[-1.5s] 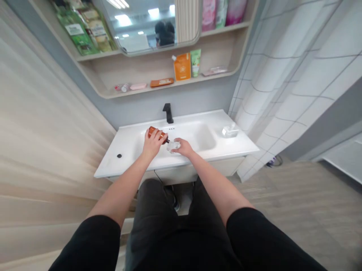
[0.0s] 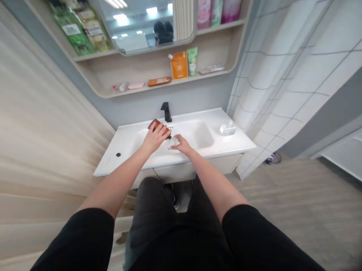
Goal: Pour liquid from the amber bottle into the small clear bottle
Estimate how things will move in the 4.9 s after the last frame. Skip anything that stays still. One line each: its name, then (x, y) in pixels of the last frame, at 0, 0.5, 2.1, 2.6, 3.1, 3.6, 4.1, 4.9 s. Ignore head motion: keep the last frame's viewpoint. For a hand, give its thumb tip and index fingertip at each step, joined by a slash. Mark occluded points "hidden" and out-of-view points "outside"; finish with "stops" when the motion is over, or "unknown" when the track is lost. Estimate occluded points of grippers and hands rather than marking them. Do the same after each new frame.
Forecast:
amber bottle: (159, 129) (162, 128) (115, 155) stops
white pump top with tube: (107, 162) hidden hidden (101, 166) (93, 167) (152, 142) (167, 139) (167, 142)
left hand: (164, 137)/(172, 132) (165, 136)/(173, 132) (121, 155)/(110, 152) (105, 164)/(101, 163) (99, 166)/(94, 170) (151, 141)/(152, 144) (169, 141)/(169, 138) (170, 144)/(167, 138)

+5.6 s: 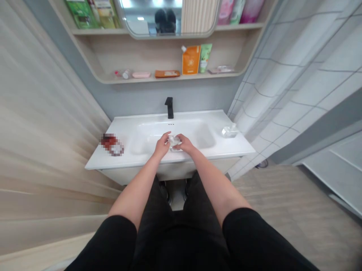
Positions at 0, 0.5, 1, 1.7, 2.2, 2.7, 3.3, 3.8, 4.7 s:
small clear bottle: (176, 144) (176, 144) (176, 144) (176, 144) (176, 143) (176, 142) (227, 139) (236, 140) (234, 138)
white pump top with tube: (171, 139) (171, 139) (171, 140) (170, 139) (170, 139) (170, 138) (232, 132) (240, 134) (239, 134)
left hand: (171, 142)/(171, 132) (172, 141)/(169, 131) (173, 141)/(167, 129) (174, 141)/(167, 130) (174, 142)/(168, 131) (172, 141)/(167, 130) (169, 142)/(168, 135) (167, 143)/(168, 136) (125, 137)/(107, 131)
right hand: (173, 147)/(176, 139) (173, 148)/(176, 139) (173, 148)/(176, 139) (173, 147)/(176, 139) (173, 148)/(175, 139) (172, 147)/(176, 139) (219, 140)/(231, 138) (229, 140)/(242, 139) (176, 148)/(175, 144)

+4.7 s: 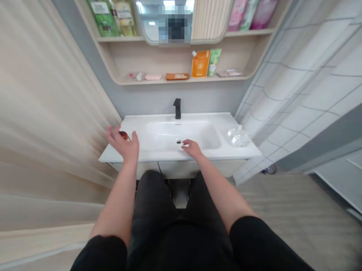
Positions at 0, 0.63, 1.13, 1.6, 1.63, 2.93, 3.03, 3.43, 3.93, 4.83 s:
amber bottle: (124, 136) (169, 139) (186, 139) hidden hidden (185, 145) (185, 144) (184, 146) (185, 146) (219, 121)
small black cap: hidden (124, 142) (127, 141) (131, 140) (134, 139) (182, 136) (183, 134) (184, 135) (184, 136) (226, 114)
left hand: (137, 134)/(122, 127) (175, 142)/(163, 128) (142, 139)/(139, 133) (135, 141)/(133, 140) (138, 140)/(136, 139) (183, 135)/(183, 134) (182, 135)/(183, 132) (183, 137)/(184, 129) (185, 138)/(184, 130) (172, 148)/(170, 147)
right hand: (183, 147)/(182, 144) (177, 155)/(178, 138) (182, 147)/(185, 138) unknown

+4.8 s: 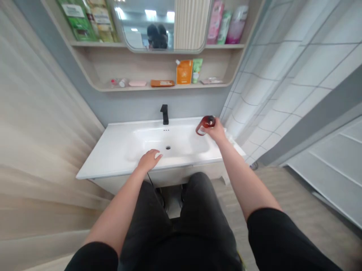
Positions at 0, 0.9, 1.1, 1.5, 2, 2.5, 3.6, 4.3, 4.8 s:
amber bottle: (205, 126) (215, 125) stops
small clear bottle: (225, 142) (225, 142) (225, 142) (227, 142) (176, 149) (168, 148) (167, 149) stops
white pump top with tube: (229, 138) (229, 138) (229, 138) (231, 138) (172, 147) (162, 147) stops
left hand: (161, 155)/(159, 154) (162, 155)/(158, 158) (161, 155)/(158, 158) (160, 155)/(157, 159) (161, 155)/(158, 157) (163, 151)/(163, 144) (166, 151)/(161, 140) (166, 152)/(162, 139) (165, 147)/(162, 141)
right hand: (200, 129)/(208, 120) (222, 118)/(231, 115) (231, 132)/(240, 128) (221, 144)/(233, 142) (173, 155)/(177, 146) (166, 155)/(169, 145) (165, 157)/(165, 147) stops

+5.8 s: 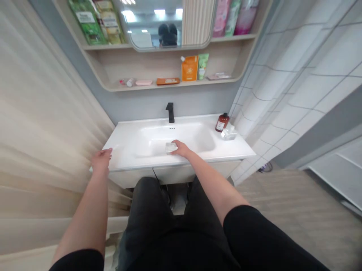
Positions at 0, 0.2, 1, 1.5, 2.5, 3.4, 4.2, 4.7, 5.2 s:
amber bottle: (222, 123) (222, 123) (222, 123) (222, 123) (222, 123) (222, 123) (199, 124) (172, 146) (175, 144)
small clear bottle: (171, 148) (171, 147) (171, 147) (170, 146) (115, 150) stops
small black cap: (226, 114) (226, 114) (226, 114) (226, 114) (226, 114) (226, 114) (201, 116) (172, 135) (169, 140)
left hand: (112, 149)/(110, 152) (109, 153)/(103, 157) (131, 150)/(126, 147) (172, 152)/(169, 140) (123, 149)/(111, 148) (165, 152)/(163, 152) (166, 152)/(162, 152) (164, 151)/(161, 152) (161, 150)/(162, 152)
right hand: (170, 154)/(171, 144) (170, 154)/(171, 144) (170, 154)/(171, 144) (171, 153)/(171, 142) (171, 148)/(171, 145) (193, 131)/(193, 131) (198, 126)/(199, 117) (168, 146)/(172, 135) (175, 151)/(174, 138)

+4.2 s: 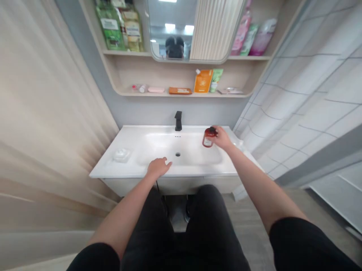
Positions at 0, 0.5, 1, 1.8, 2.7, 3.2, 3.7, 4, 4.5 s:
amber bottle: (209, 137) (180, 157) (182, 154) (177, 156) (177, 156) (177, 156) (178, 155) (185, 153) (185, 153)
small black cap: (213, 129) (182, 146) (177, 150) (170, 156) (170, 155) (169, 155) (164, 152) (148, 163) (103, 171)
left hand: (172, 163)/(168, 162) (171, 161)/(167, 161) (168, 159)/(167, 161) (171, 154)/(171, 157) (171, 152)/(170, 159) (169, 151)/(168, 158) (166, 151)/(165, 153) (150, 163)/(147, 159) (107, 172)/(101, 170)
right hand: (208, 139)/(210, 130) (176, 157)/(181, 145) (181, 162)/(182, 148) (179, 163)/(177, 150) (179, 163)/(176, 150) (179, 163)/(177, 150) (177, 163)/(180, 150) (180, 157)/(186, 148) (179, 156)/(186, 149)

